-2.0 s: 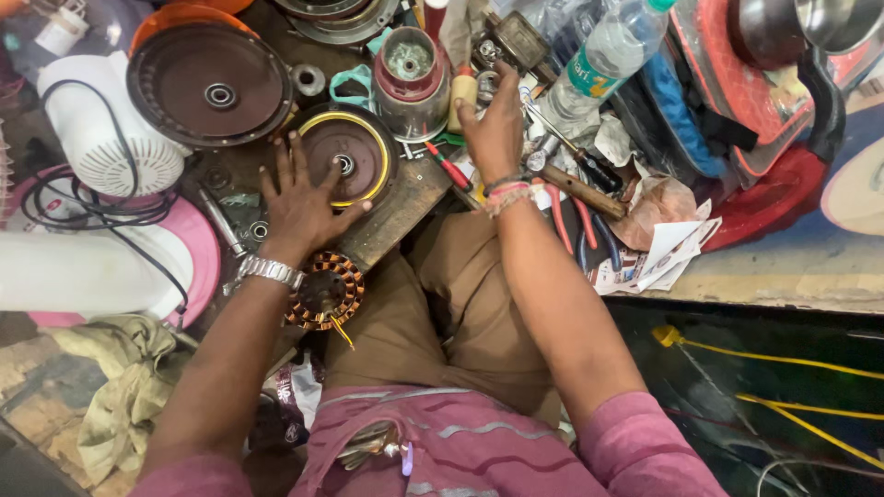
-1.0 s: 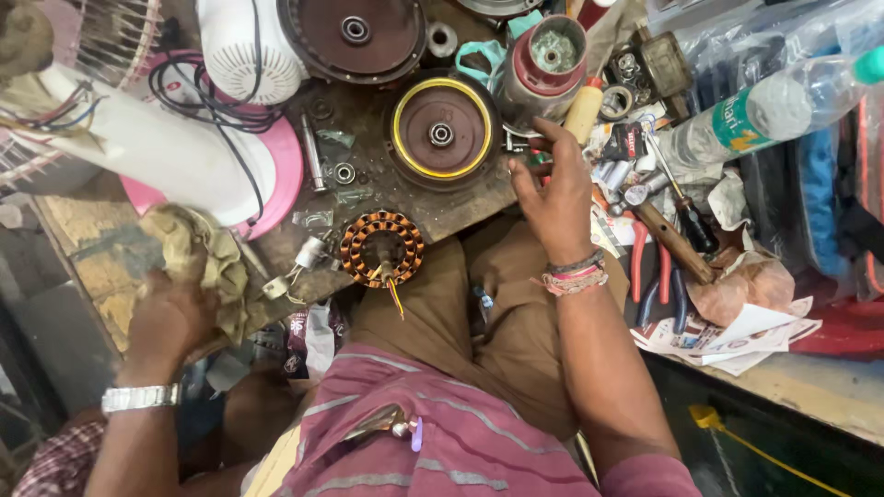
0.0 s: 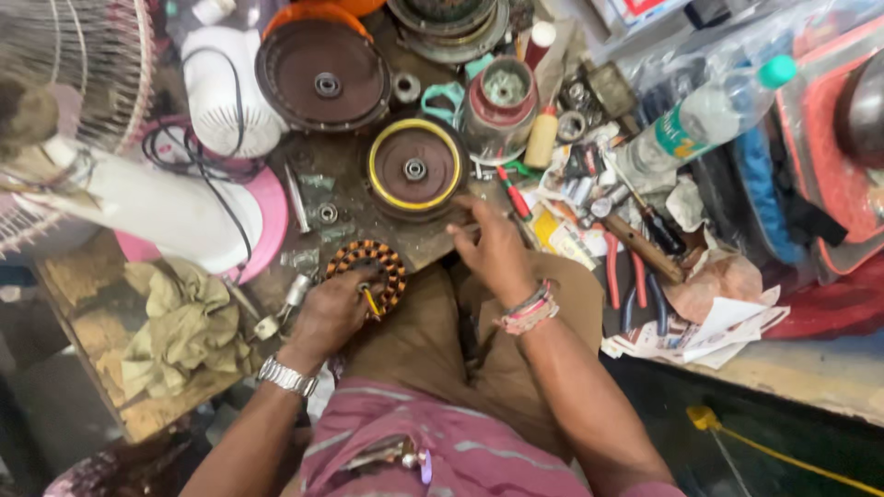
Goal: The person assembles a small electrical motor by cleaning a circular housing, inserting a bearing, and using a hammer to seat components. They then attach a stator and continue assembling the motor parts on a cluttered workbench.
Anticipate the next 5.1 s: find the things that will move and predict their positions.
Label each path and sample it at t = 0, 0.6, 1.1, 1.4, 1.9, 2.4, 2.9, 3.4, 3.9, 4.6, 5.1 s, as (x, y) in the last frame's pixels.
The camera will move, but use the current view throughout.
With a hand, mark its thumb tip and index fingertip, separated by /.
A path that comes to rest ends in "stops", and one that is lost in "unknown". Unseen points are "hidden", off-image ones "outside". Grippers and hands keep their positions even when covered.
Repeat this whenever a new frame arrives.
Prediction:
copper-wound stator with shaft: (366, 275) (458, 233) (504, 196) (483, 199) (470, 195) (470, 214) hidden hidden hidden hidden hidden
maroon motor cover: (323, 77) (323, 77) (338, 87) (370, 119) (391, 135) (458, 187) (477, 202) (542, 191) (537, 204) (475, 217) (396, 213)
round motor housing with yellow ring: (416, 167) (416, 167) (416, 167) (416, 167) (416, 167) (416, 167) (416, 167) (409, 178) (231, 311) (162, 351) (162, 351)
left hand: (378, 289)/(374, 270) (344, 165)/(350, 147) (345, 127)/(339, 111) (369, 169)/(357, 143) (386, 186)/(374, 166) (413, 233)/(423, 174) (378, 193)/(370, 176) (393, 195)/(370, 186) (182, 322)/(175, 286) (304, 257)/(321, 240) (366, 215)/(354, 189)
right hand: (450, 232)/(457, 204) (518, 230)/(464, 190) (513, 211)/(538, 150) (445, 234)/(530, 153) (429, 228)/(510, 149) (486, 204)/(490, 169) (543, 209)/(503, 179) (607, 220)/(545, 176) (596, 211)/(540, 169) (543, 211)/(504, 179) (448, 209)/(439, 193)

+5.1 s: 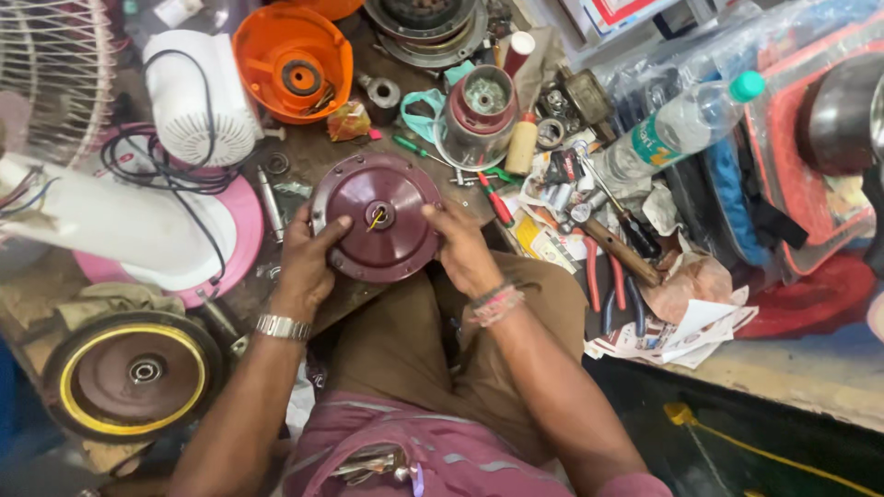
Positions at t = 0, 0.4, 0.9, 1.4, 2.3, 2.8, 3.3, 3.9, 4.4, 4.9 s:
maroon motor cover: (378, 217) (396, 190) stops
hollow steel cylinder: (383, 92) (383, 92) (383, 92) (385, 118) (390, 163) (413, 183) (381, 170) (296, 130) (297, 161) (326, 164)
wooden-handled ball-peen hammer: (612, 246) (612, 246) (612, 246) (612, 246) (607, 236) (601, 234) (495, 235) (492, 215) (509, 218) (509, 218)
left hand: (348, 220)/(334, 193) (370, 189)/(356, 165) (350, 131)/(339, 101) (405, 113)/(421, 90) (397, 195)/(376, 153) (417, 212)/(401, 162) (399, 194)/(375, 151) (327, 145)/(304, 115) (329, 175)/(307, 150) (354, 178)/(330, 153)
right hand: (433, 211)/(422, 196) (428, 202)/(437, 178) (451, 204)/(469, 171) (422, 208)/(423, 180) (610, 245)/(617, 231) (608, 249)/(622, 220) (512, 260)/(511, 227) (482, 200)/(485, 197) (367, 186)/(353, 173) (412, 164)/(396, 145)

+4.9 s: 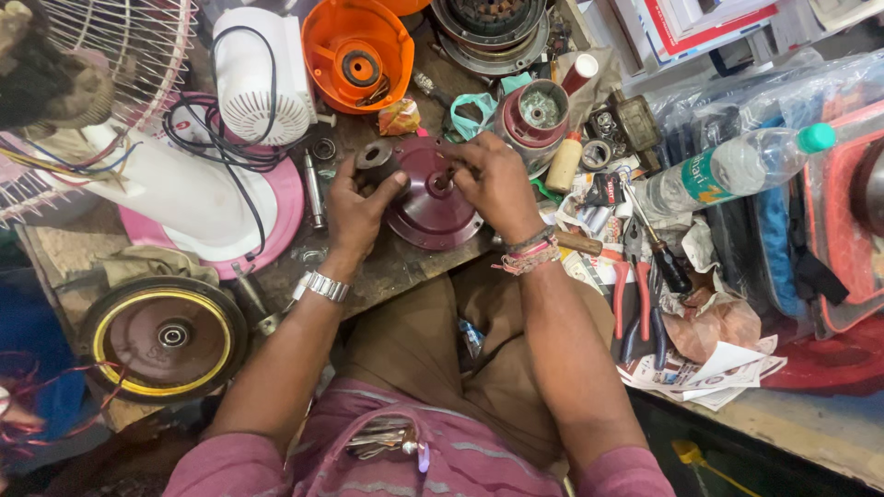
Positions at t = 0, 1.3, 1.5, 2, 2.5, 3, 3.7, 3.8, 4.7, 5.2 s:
hollow steel cylinder: (376, 160) (380, 166) (387, 153) (392, 156) (392, 157) (393, 155) (385, 164) (389, 161) (389, 165) (387, 151)
left hand: (401, 177)/(380, 150) (411, 175)/(382, 150) (411, 172)/(385, 148) (412, 173)/(387, 148) (411, 174)/(386, 149) (412, 174)/(387, 148) (410, 181)/(384, 158) (411, 182)/(390, 157) (412, 183)/(393, 157) (416, 173)/(392, 135)
right hand: (460, 169)/(447, 149) (443, 194)/(443, 184) (438, 196)/(445, 181) (439, 186)/(447, 170) (432, 175)/(425, 164) (428, 176)/(416, 170) (437, 193)/(429, 181) (439, 189)/(432, 176) (429, 186)/(428, 175) (433, 184)/(435, 172)

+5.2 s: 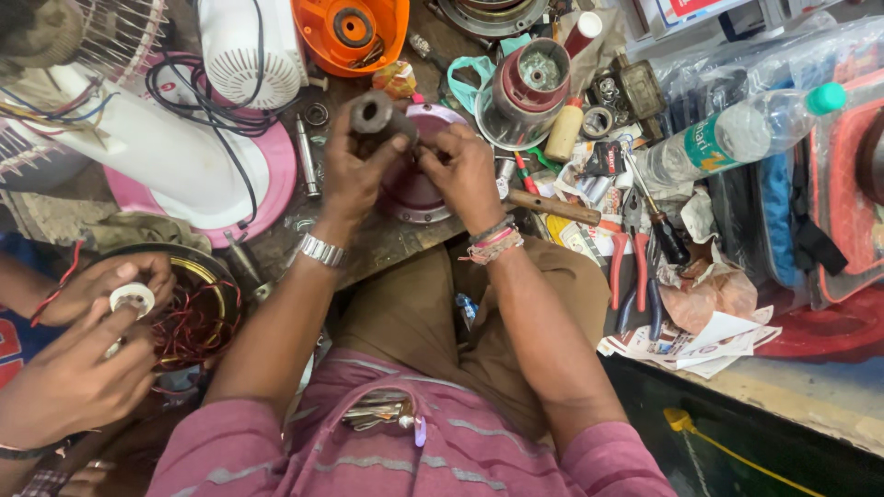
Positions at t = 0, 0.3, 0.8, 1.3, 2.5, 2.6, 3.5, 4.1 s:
hollow steel cylinder: (373, 117) (413, 134) (436, 141) (433, 142) (436, 149) (431, 149) (441, 153) (429, 156)
wooden-handled ball-peen hammer: (546, 204) (546, 204) (532, 210) (554, 222) (580, 151) (592, 122) (544, 174) (537, 171)
left hand: (404, 142)/(378, 100) (435, 157)/(410, 112) (448, 169)/(429, 118) (443, 174)/(428, 120) (446, 171)/(422, 132) (447, 170)/(421, 135) (446, 184)/(424, 131) (443, 186)/(425, 131)
right hand: (422, 155)/(424, 141) (519, 172)/(537, 137) (539, 210)/(541, 184) (450, 155)/(439, 134) (581, 192)/(598, 156) (579, 184)/(601, 155) (538, 224)/(553, 188) (514, 202)/(524, 189)

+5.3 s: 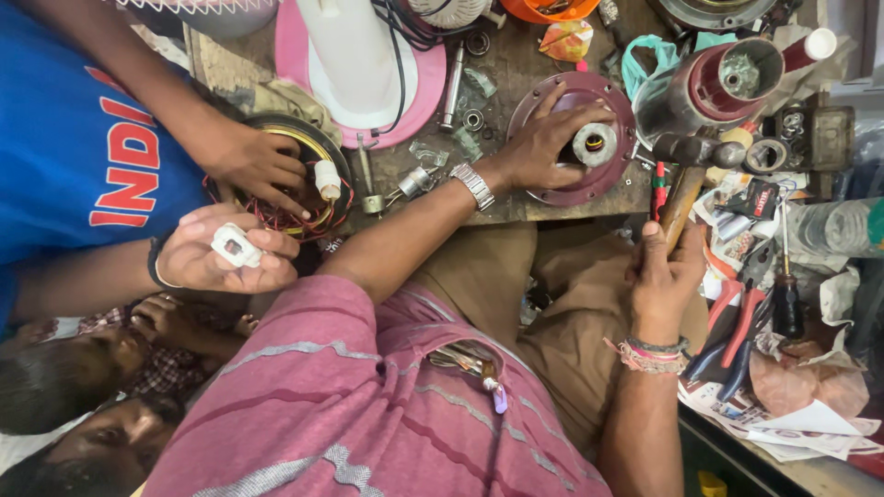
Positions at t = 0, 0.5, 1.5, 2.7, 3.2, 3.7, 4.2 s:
hollow steel cylinder: (593, 145) (604, 130) (584, 157) (630, 40) (605, 100) (599, 148) (598, 160)
wooden-handled ball-peen hammer: (682, 196) (672, 207) outside (746, 230) (761, 234) (702, 216) (822, 217)
left hand: (588, 172)/(615, 111) (602, 165)/(609, 108) (594, 176)/(607, 125) (655, 82)/(637, 24) (617, 133)/(615, 80) (596, 175)/(605, 122) (597, 186)/(606, 139)
right hand: (652, 221)/(660, 220) (642, 240)/(654, 228) (722, 338)/(700, 314) (710, 257)/(699, 253) (725, 257)/(709, 264) (678, 237)/(690, 227) (725, 224)/(768, 194)

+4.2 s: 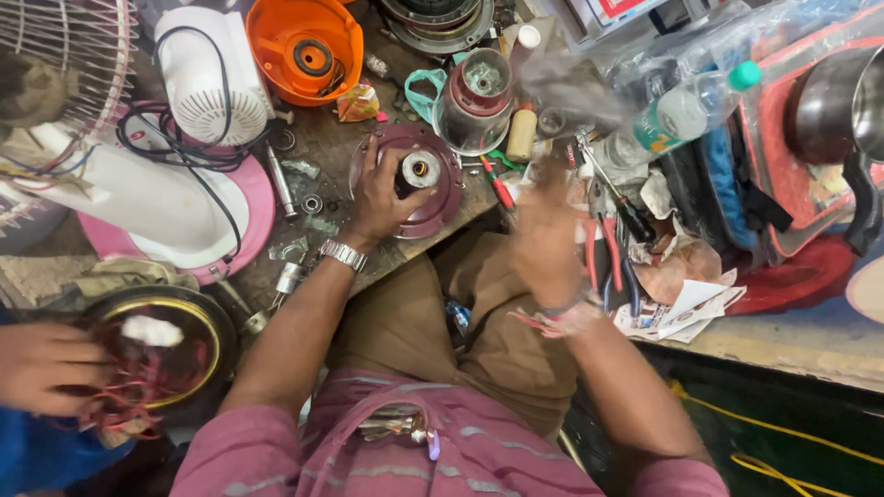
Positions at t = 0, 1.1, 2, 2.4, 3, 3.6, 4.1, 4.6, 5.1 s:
hollow steel cylinder: (418, 173) (419, 175) (417, 160) (413, 159) (420, 155) (409, 153) (360, 112) (317, 138) (314, 139)
wooden-handled ball-peen hammer: (559, 138) (466, 154) (738, 252) (791, 263) (571, 181) (601, 207) (611, 231) stops
left hand: (432, 192)/(412, 154) (437, 176)/(407, 127) (432, 181)/(413, 142) (430, 175)/(408, 140) (432, 178)/(410, 144) (431, 174)/(404, 139) (395, 132)/(358, 97) (336, 151)/(311, 112) (424, 163)/(375, 124)
right hand: (503, 180)/(522, 140) (479, 177)/(494, 152) (491, 230)/(507, 199) (521, 234)/(535, 211) (490, 236)/(509, 211) (602, 228)/(614, 218) (529, 219)/(540, 174) (495, 234)/(499, 213) (489, 238)/(495, 218)

